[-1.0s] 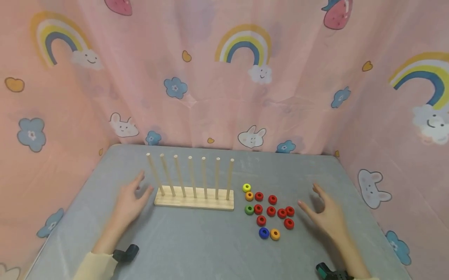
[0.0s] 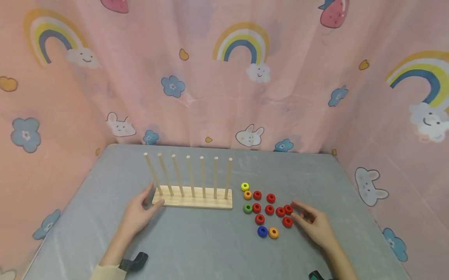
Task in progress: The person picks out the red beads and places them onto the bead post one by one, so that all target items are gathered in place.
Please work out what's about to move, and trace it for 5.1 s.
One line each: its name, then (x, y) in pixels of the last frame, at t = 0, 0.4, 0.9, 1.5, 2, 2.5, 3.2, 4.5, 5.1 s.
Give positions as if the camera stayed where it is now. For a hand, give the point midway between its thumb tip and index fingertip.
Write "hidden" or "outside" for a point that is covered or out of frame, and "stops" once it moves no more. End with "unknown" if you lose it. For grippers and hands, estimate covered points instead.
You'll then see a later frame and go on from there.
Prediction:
red bead: (288, 209) (288, 209) (289, 209) (289, 209) (290, 209) (292, 206) (303, 197) (296, 191) (290, 191)
right hand: (296, 206) (294, 209) (294, 209) (294, 208) (295, 208) (297, 206) (307, 196) (300, 191) (295, 190)

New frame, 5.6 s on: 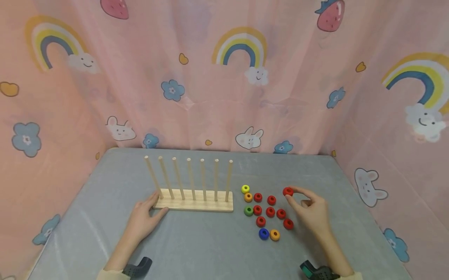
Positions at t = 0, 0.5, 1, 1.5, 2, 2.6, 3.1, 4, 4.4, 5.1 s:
red bead: (288, 192) (282, 190) (277, 189) (270, 188) (264, 186) (258, 183) (256, 182) (248, 180) (245, 178) (241, 170)
right hand: (292, 191) (287, 190) (281, 188) (274, 187) (268, 186) (262, 183) (260, 182) (252, 181) (250, 179) (246, 170)

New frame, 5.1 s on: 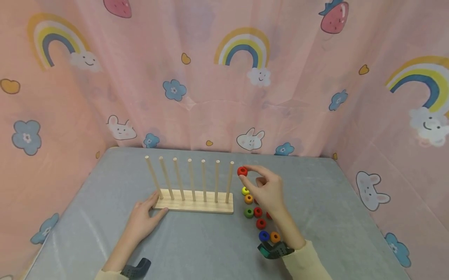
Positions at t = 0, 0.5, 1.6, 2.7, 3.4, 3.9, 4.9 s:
red bead: (242, 171) (241, 164) (235, 159) (232, 163) (227, 201) stops
right hand: (247, 172) (245, 164) (239, 159) (237, 164) (237, 163) (238, 164) (269, 184)

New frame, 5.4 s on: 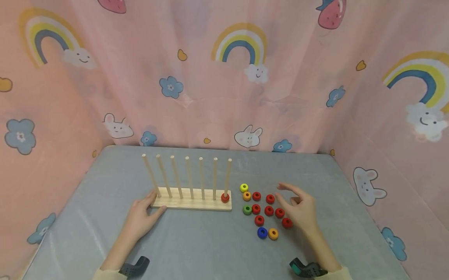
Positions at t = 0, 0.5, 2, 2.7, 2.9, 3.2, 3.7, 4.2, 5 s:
red bead: (287, 222) (287, 222) (287, 222) (288, 222) (288, 223) (288, 222) (287, 223) (289, 216) (291, 209)
right hand: (281, 189) (289, 194) (291, 217) (293, 222) (293, 222) (292, 222) (291, 222) (293, 216) (295, 209)

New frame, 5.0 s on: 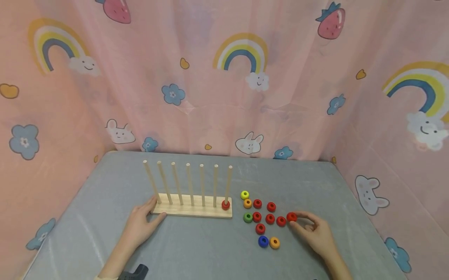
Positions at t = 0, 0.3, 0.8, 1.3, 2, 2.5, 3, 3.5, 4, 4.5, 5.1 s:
red bead: (292, 217) (290, 216) (287, 213) (282, 208) (275, 202) (268, 199) (263, 197) (257, 195) (252, 194) (246, 193) (241, 192)
right hand: (296, 217) (295, 216) (292, 213) (287, 208) (280, 203) (273, 200) (268, 198) (262, 197) (257, 195) (251, 194) (246, 192)

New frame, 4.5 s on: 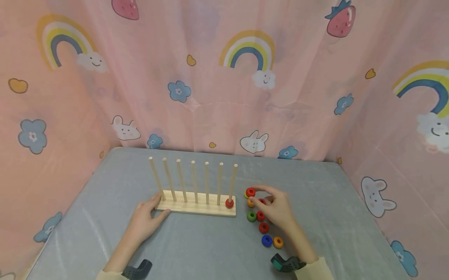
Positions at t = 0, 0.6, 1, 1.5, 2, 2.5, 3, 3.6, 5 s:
red bead: (250, 192) (245, 191) (243, 189) (243, 181) (243, 175) (244, 169) (243, 165) (243, 162) (236, 163)
right hand: (256, 193) (250, 191) (249, 190) (249, 182) (249, 177) (250, 170) (249, 166) (249, 164) (242, 164)

